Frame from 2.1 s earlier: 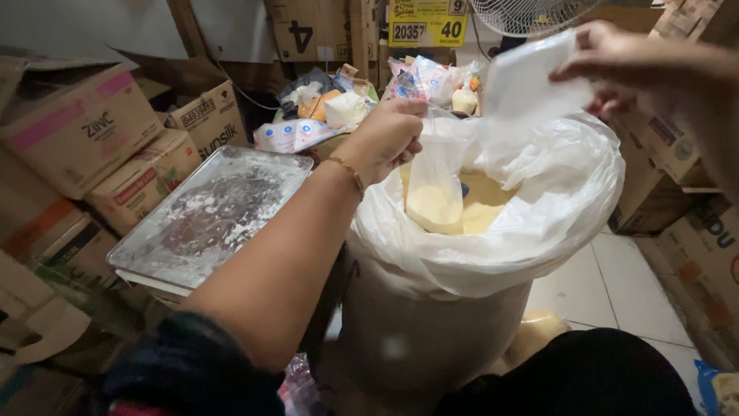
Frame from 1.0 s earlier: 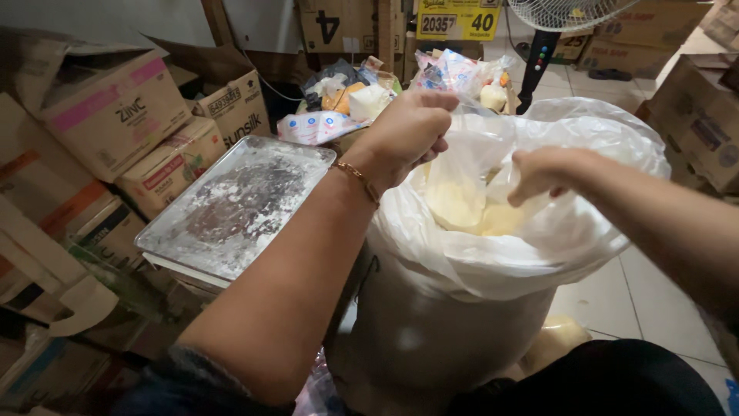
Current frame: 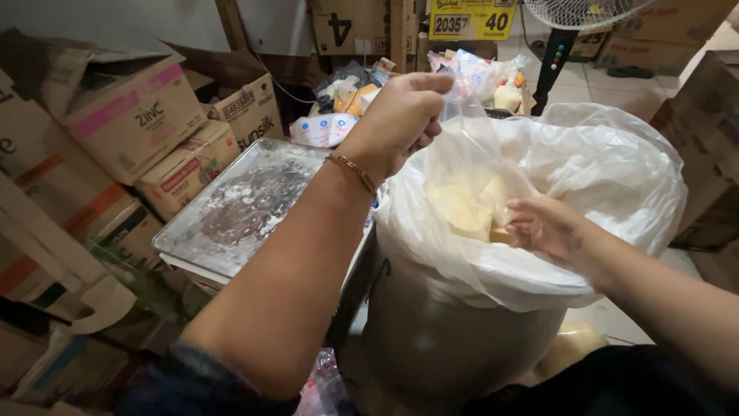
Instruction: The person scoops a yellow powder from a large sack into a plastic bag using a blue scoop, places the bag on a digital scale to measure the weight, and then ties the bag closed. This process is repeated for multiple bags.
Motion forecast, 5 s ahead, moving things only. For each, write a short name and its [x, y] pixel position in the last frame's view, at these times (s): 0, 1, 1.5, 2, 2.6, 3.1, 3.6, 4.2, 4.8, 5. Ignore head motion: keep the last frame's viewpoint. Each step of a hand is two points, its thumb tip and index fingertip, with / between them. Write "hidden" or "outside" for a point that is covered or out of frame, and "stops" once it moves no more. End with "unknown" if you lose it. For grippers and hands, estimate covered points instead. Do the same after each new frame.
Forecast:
large translucent plastic scoop: [506, 199] [550, 93] [527, 89] [590, 62] [507, 200] [510, 204] [544, 160] [553, 79] [568, 65] [579, 65]
left hand: [436, 110]/[455, 84] [476, 118]/[479, 112] [470, 122]/[482, 111] [451, 138]/[469, 118] [440, 149]/[452, 124] [439, 143]/[450, 117] [441, 131]/[457, 108] [466, 112]/[482, 103] [470, 110]/[479, 108] [483, 102]/[481, 102]
right hand: [507, 204]/[509, 207] [604, 101]/[603, 90] [532, 79]/[554, 36] [587, 65]/[635, 21] [520, 213]/[527, 179] [514, 213]/[539, 196] [569, 185]/[556, 176] [605, 74]/[593, 53] [620, 69]/[602, 56] [638, 69]/[611, 58]

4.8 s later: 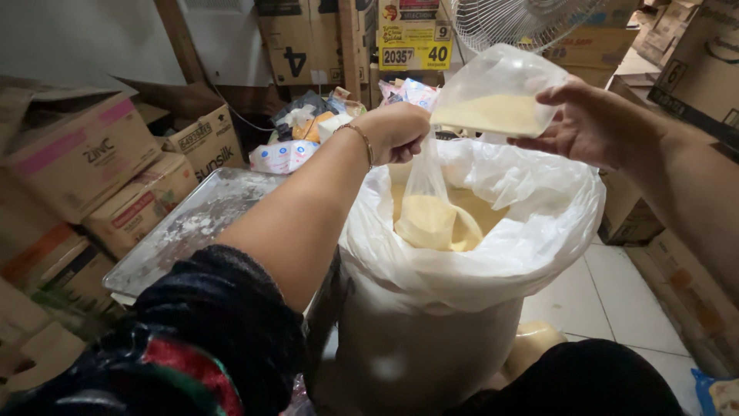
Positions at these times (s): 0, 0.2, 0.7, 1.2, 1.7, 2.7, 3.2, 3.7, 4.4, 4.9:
large translucent plastic scoop: [497, 96] [506, 96] [495, 105] [482, 94] [474, 198] [463, 215] [458, 215] [490, 183] [494, 115] [472, 108]
left hand: [419, 137]/[427, 134] [430, 129]/[428, 129] [435, 125]/[424, 128] [429, 129]/[427, 131] [410, 146]/[418, 134] [404, 153]/[411, 129] [404, 154]/[409, 131] [416, 157]/[421, 126] [426, 153]/[437, 126] [424, 152]/[431, 126]
right hand: [535, 99]/[524, 88] [550, 99]/[532, 90] [518, 100]/[518, 79] [509, 98]/[521, 49] [483, 220]/[499, 176] [465, 218]/[481, 190] [456, 214]/[467, 196] [507, 201]/[503, 194] [531, 114]/[530, 96] [492, 105]/[513, 54]

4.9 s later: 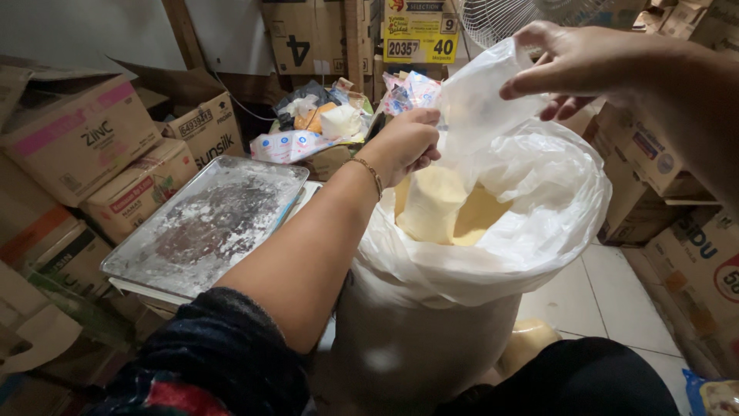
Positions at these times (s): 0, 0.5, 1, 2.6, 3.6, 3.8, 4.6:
clear plastic bag of yellow powder: [434, 196] [436, 194] [434, 198] [467, 143] [367, 108] [295, 133] [189, 199]
large translucent plastic scoop: [487, 96] [501, 175] [440, 206] stops
left hand: [434, 141]/[441, 116] [430, 138]/[442, 121] [428, 138]/[439, 114] [415, 142]/[450, 151] [311, 131]/[369, 129] [248, 150]/[298, 130] [132, 194]/[150, 215]
right hand: [507, 94]/[529, 43] [508, 186]/[528, 140] [438, 177]/[442, 157] [508, 20]/[509, 25] unknown

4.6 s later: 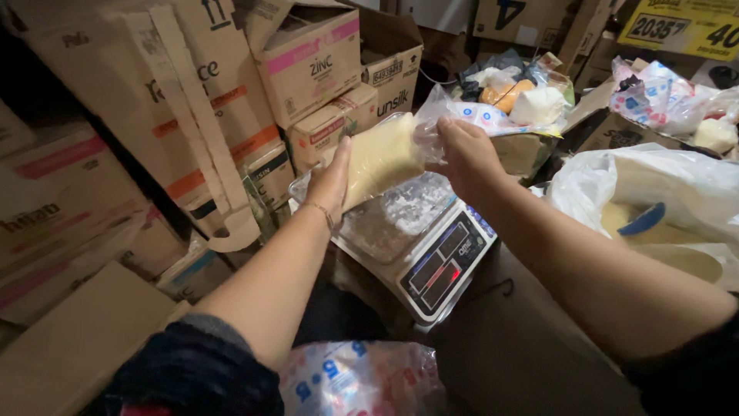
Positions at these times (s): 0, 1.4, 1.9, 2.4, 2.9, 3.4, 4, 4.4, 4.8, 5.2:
clear plastic bag of yellow powder: [385, 156] [407, 169] [407, 174] [396, 179] stops
small blue scoop: [643, 220] [643, 220] [643, 220] [628, 246] [616, 269] [618, 286] [635, 228] [618, 245] [645, 239] [670, 187]
left hand: [346, 139]/[343, 159] [394, 200]/[372, 137] [420, 200]/[407, 147] [631, 300]/[636, 259] [623, 320]/[606, 300] [630, 327]/[611, 305] [597, 290]/[590, 258] [546, 251]/[547, 220] [483, 222]/[488, 193] [477, 229]/[480, 198]
right hand: [444, 118]/[427, 126] [477, 150]/[472, 158] [622, 187]/[622, 192] [611, 242]/[618, 227] [644, 258]/[646, 255] [611, 269]/[627, 287] [644, 264]/[663, 272] [627, 262]/[636, 276] [688, 267]/[660, 277] [733, 216]/[700, 233]

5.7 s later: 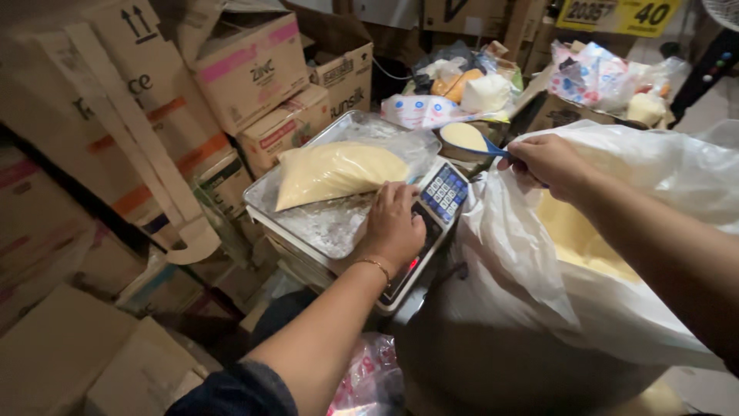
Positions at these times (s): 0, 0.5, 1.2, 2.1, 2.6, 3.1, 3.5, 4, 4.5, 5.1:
small blue scoop: [471, 141] [415, 147] [443, 141] [599, 216] [606, 213] [511, 138] [448, 146] [422, 138] [436, 139] [436, 142]
left hand: [419, 217]/[415, 191] [375, 197]/[372, 170] [390, 216]/[390, 182] [508, 268]/[515, 230] [512, 270]/[519, 233] [478, 248]/[485, 211] [429, 242]/[426, 213] [478, 280]/[471, 236] [481, 285]/[473, 240] [480, 286]/[475, 240]
right hand: [510, 144]/[504, 166] [452, 143]/[452, 161] [483, 138]/[487, 156] [636, 223]/[643, 221] [653, 238]/[644, 243] [559, 147]/[552, 157] [484, 137]/[483, 146] [451, 134]/[455, 140] [476, 137]/[474, 148] [474, 138]/[472, 148]

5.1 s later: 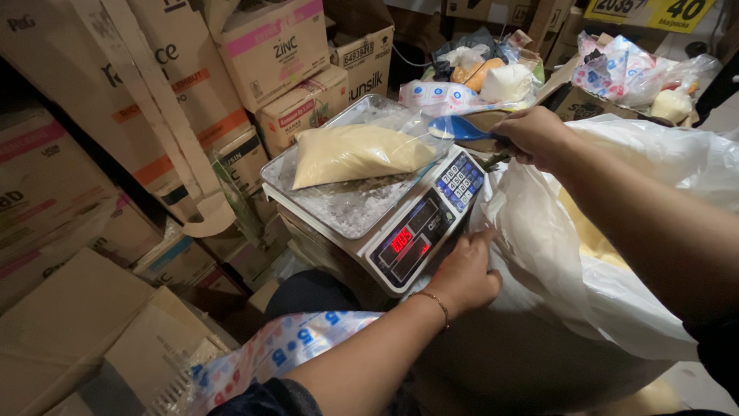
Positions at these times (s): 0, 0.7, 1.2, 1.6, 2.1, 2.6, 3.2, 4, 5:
clear plastic bag of yellow powder: [364, 153] [364, 153] [364, 153] [364, 153] [364, 153] [364, 153] [356, 151] [331, 135] [373, 119]
small blue scoop: [456, 128] [443, 138] [530, 124] [648, 188] [631, 197] [588, 223] stops
left hand: [492, 273]/[490, 228] [486, 270]/[477, 235] [500, 270]/[494, 231] [514, 279]/[500, 237] [513, 284]/[508, 243] [467, 258]/[466, 233] [447, 160]/[453, 148] [426, 128]/[414, 125] [343, 12]/[313, 2]
right hand: [495, 126]/[493, 136] [475, 144]/[472, 153] [574, 140]/[569, 154] [693, 211]/[695, 212] [661, 231]/[666, 219] [512, 155]/[513, 144] [458, 129]/[454, 128] [450, 110]/[449, 113] outside

